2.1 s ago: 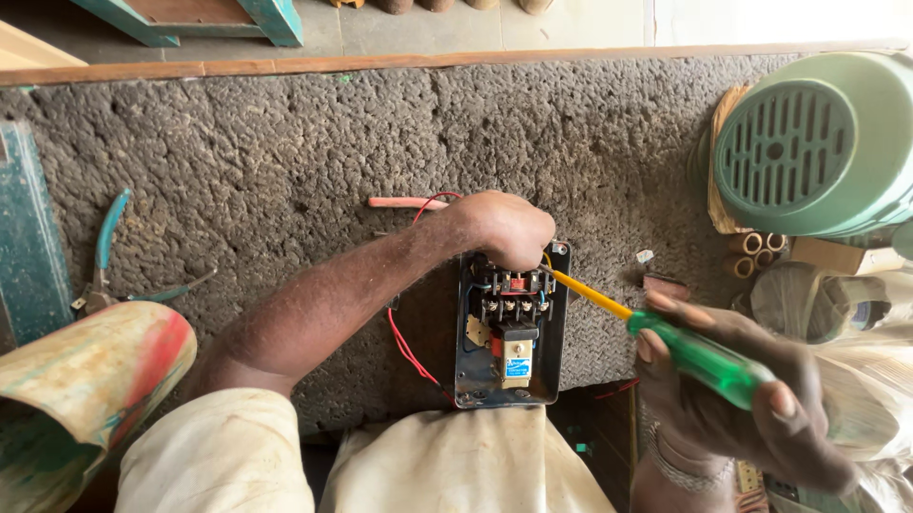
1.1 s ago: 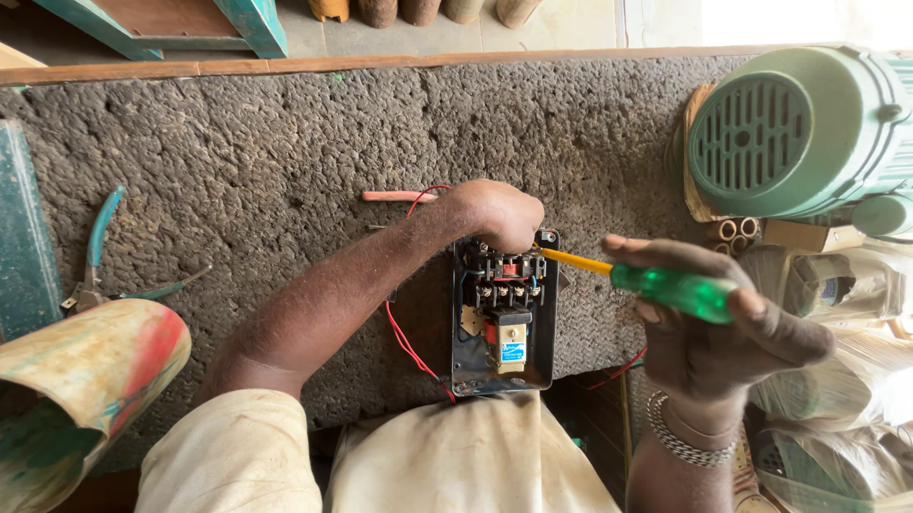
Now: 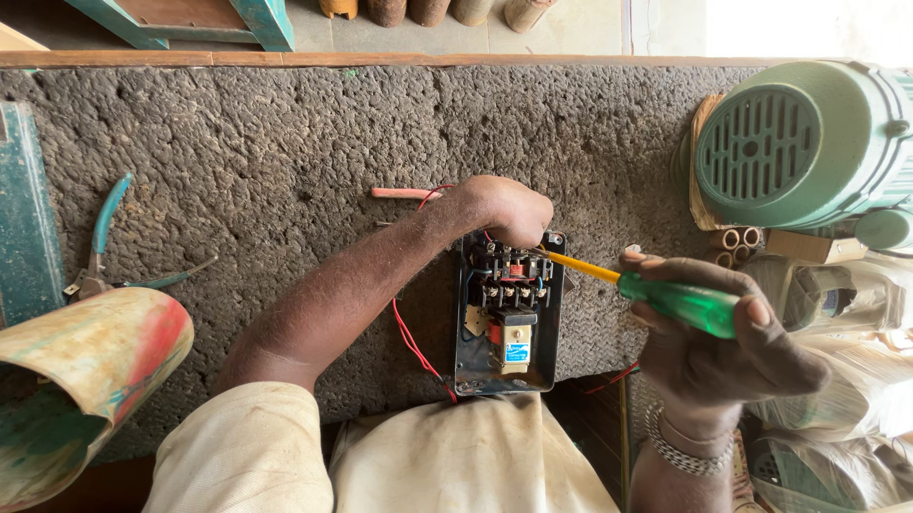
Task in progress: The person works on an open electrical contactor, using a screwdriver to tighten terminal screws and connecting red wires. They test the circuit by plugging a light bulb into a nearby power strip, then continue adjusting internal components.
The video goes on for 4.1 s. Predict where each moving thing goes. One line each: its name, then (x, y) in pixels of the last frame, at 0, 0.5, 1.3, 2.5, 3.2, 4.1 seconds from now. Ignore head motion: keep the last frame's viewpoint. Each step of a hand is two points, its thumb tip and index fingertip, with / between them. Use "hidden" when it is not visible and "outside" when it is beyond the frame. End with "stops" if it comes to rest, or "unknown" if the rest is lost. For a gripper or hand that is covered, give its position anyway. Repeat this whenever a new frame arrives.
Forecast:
green and yellow screwdriver: (632, 285) (682, 293) (398, 288) (721, 224) (611, 216) (606, 243)
red wire with orange plug: (405, 335) (405, 335) (411, 319) (672, 251) (606, 258) (681, 274)
left hand: (511, 238)/(506, 240) (512, 237)/(517, 242) (435, 315)/(418, 312) (771, 227)/(749, 237) (645, 213)/(637, 217) (620, 275)/(638, 248)
right hand: (648, 294)/(750, 306) (714, 292)/(830, 329) (621, 424)/(613, 411) (671, 409)/(700, 390) (605, 422)/(596, 404) outside

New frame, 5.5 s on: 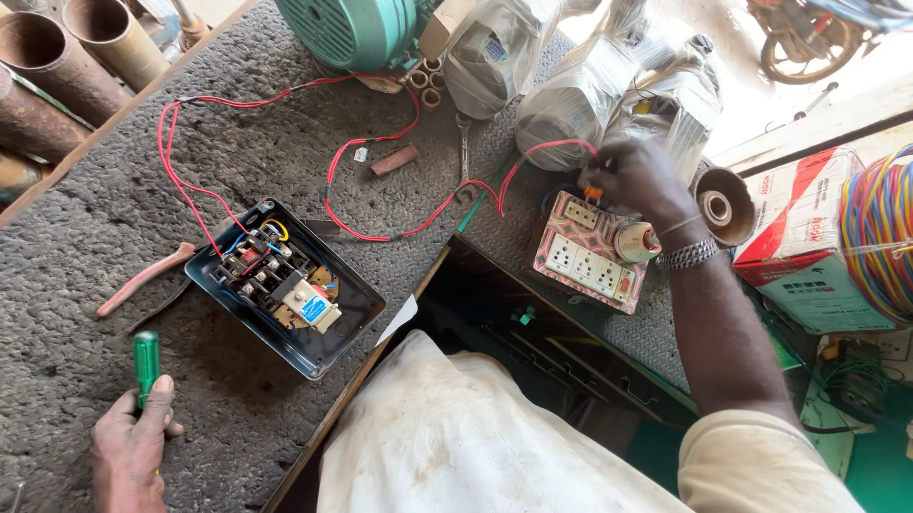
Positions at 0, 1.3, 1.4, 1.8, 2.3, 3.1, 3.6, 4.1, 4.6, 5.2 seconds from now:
green and yellow screwdriver: (147, 385) (118, 415) (152, 397) (191, 368) (202, 299) (132, 341) (236, 313) (161, 398) (170, 455) (188, 445)
red wire with orange plug: (330, 178) (342, 195) (343, 195) (337, 193) (335, 193) (338, 200) (329, 194) (339, 179) (326, 179) (333, 180)
left hand: (167, 384)/(169, 405) (131, 387)/(105, 383) (169, 374)/(156, 380) (203, 315)/(198, 311) (208, 304)/(188, 276) (141, 327)/(133, 313) (250, 317)/(236, 295) (163, 347)/(101, 352) (166, 409)/(139, 449) (179, 393)/(156, 430)
right hand: (582, 171)/(583, 163) (599, 208)/(610, 204) (601, 207)/(608, 203) (602, 203)/(606, 199) (594, 218)/(603, 211) (587, 223)/(594, 213) (585, 228)/(588, 215) (616, 228)/(624, 219) (616, 210)/(627, 202) (606, 213)/(615, 204)

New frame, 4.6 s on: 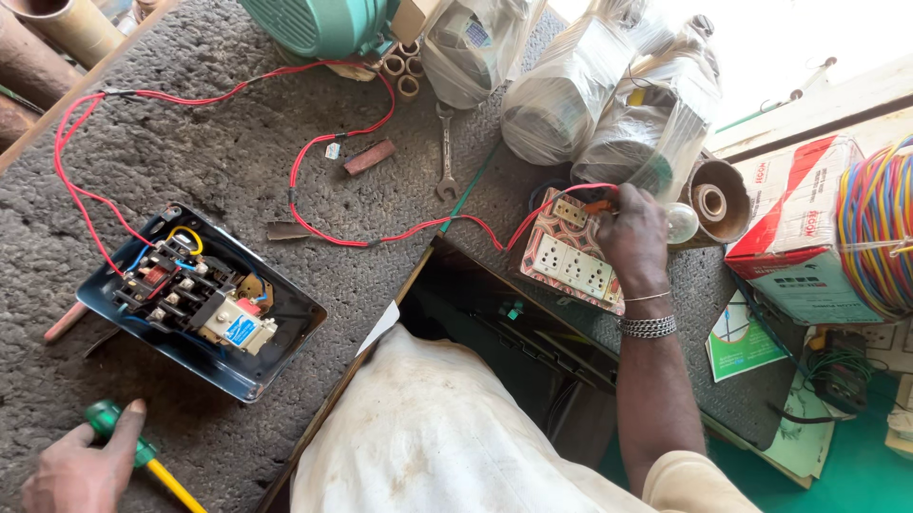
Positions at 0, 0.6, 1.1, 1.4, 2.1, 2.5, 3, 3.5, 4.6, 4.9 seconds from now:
green and yellow screwdriver: (143, 456) (158, 448) (158, 447) (162, 444) (159, 449) (156, 449) (154, 448) (158, 444) (148, 444) (141, 447)
red wire with orange plug: (294, 174) (303, 173) (303, 169) (302, 168) (289, 153) stops
left hand: (136, 410)/(111, 450) (147, 396)/(126, 433) (147, 397)/(124, 431) (153, 397)/(128, 429) (157, 407)/(127, 436) (154, 404)/(118, 447) (156, 429)/(135, 424) (156, 424)/(142, 414) (125, 387)/(103, 411) (114, 390)/(94, 416)
right hand: (604, 212)/(615, 204) (593, 216)/(603, 205) (590, 216)/(601, 209) (593, 217)/(598, 208) (691, 208)/(700, 188) (669, 223)/(686, 190) (670, 219)/(687, 190) (664, 230)/(686, 197) (221, 288)/(128, 250) (158, 282)/(42, 253)

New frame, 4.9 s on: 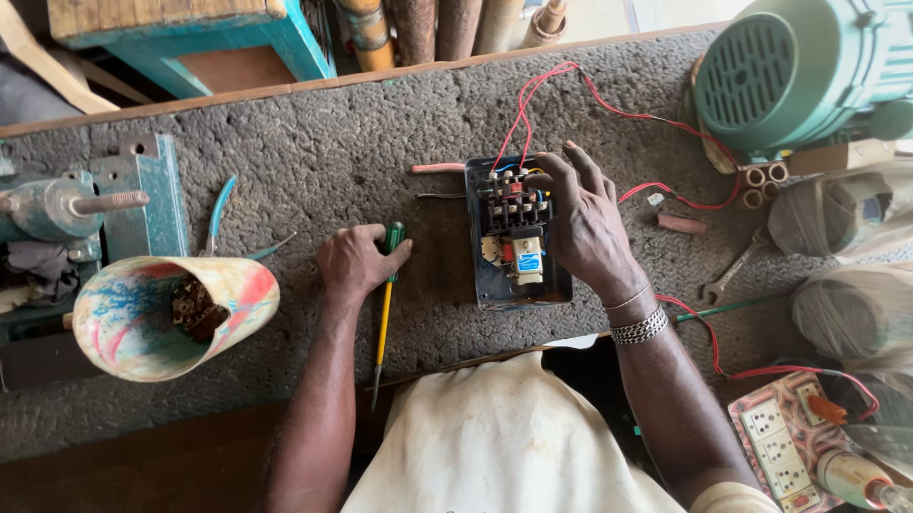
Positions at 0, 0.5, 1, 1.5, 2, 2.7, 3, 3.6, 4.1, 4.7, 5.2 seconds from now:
left hand: (411, 245)/(383, 249) (410, 244)/(383, 252) (411, 243)/(383, 251) (409, 243)/(384, 249) (407, 243)/(384, 251) (408, 243)/(385, 249) (408, 243)/(384, 252) (410, 243)/(384, 236) (411, 238)/(391, 220) stops
right hand: (554, 215)/(541, 152) (559, 213)/(537, 154) (590, 213)/(579, 156) (531, 216)/(501, 185) (565, 214)/(532, 185) (562, 215)/(531, 186) (538, 219)/(506, 189) (582, 221)/(560, 180) (610, 226)/(593, 193) (565, 267)/(553, 229) (571, 227)/(554, 191)

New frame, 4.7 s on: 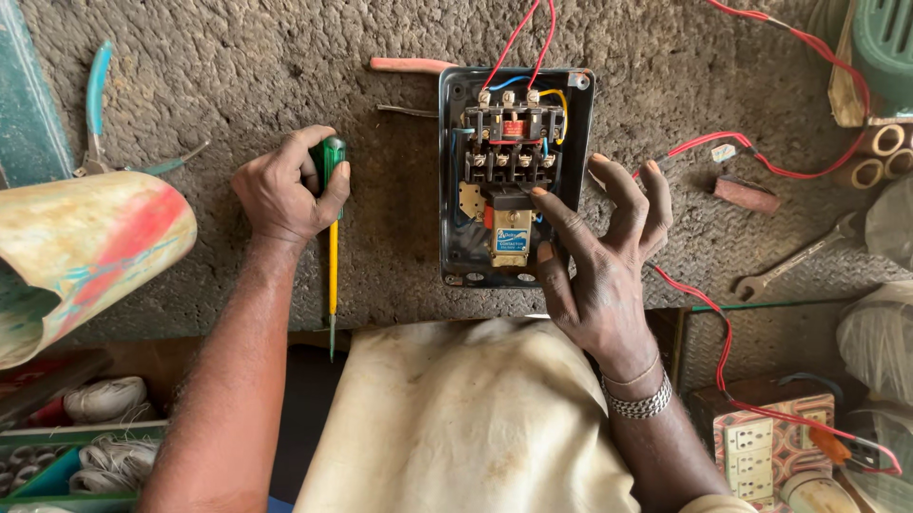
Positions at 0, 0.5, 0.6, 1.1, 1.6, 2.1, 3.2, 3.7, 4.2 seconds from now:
right hand: (543, 254)/(538, 197) (565, 199)/(554, 136) (569, 192)/(544, 128) (580, 186)/(536, 131) (585, 184)/(538, 133) (555, 185)/(495, 121) (638, 128)/(562, 129) (628, 131)/(557, 136) (626, 133)/(574, 129)

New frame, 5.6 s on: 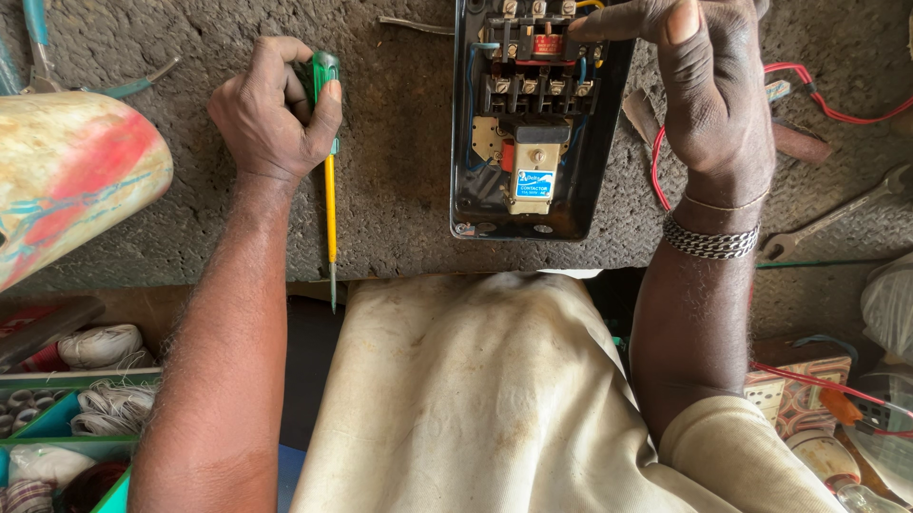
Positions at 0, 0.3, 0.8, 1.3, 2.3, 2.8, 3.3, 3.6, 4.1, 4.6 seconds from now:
green and yellow screwdriver: (330, 161) (330, 160) (328, 162) (327, 163) (355, 156) (361, 166) (350, 180) (349, 178) (357, 185) (358, 184)
red wire with orange plug: (776, 67) (776, 67) (776, 67) (776, 67) (776, 67) (722, 118) (703, 118) (706, 124) (725, 117) (731, 111)
left hand: (338, 79)/(309, 61) (338, 78)/(309, 62) (337, 77)/(309, 62) (334, 79)/(307, 64) (362, 87)/(342, 75) (382, 90)/(359, 69) (377, 94)/(359, 75) (372, 93)/(355, 73) (384, 98)/(362, 77) (387, 98)/(362, 76)
right hand: (701, 35)/(601, 38) (695, 31)/(605, 32) (639, 21)/(541, 28) (676, 37)/(574, 28) outside (866, 413)/(891, 419) (860, 399)/(892, 413) (870, 408)/(905, 409) (870, 415)/(891, 429) (880, 405)/(908, 405)

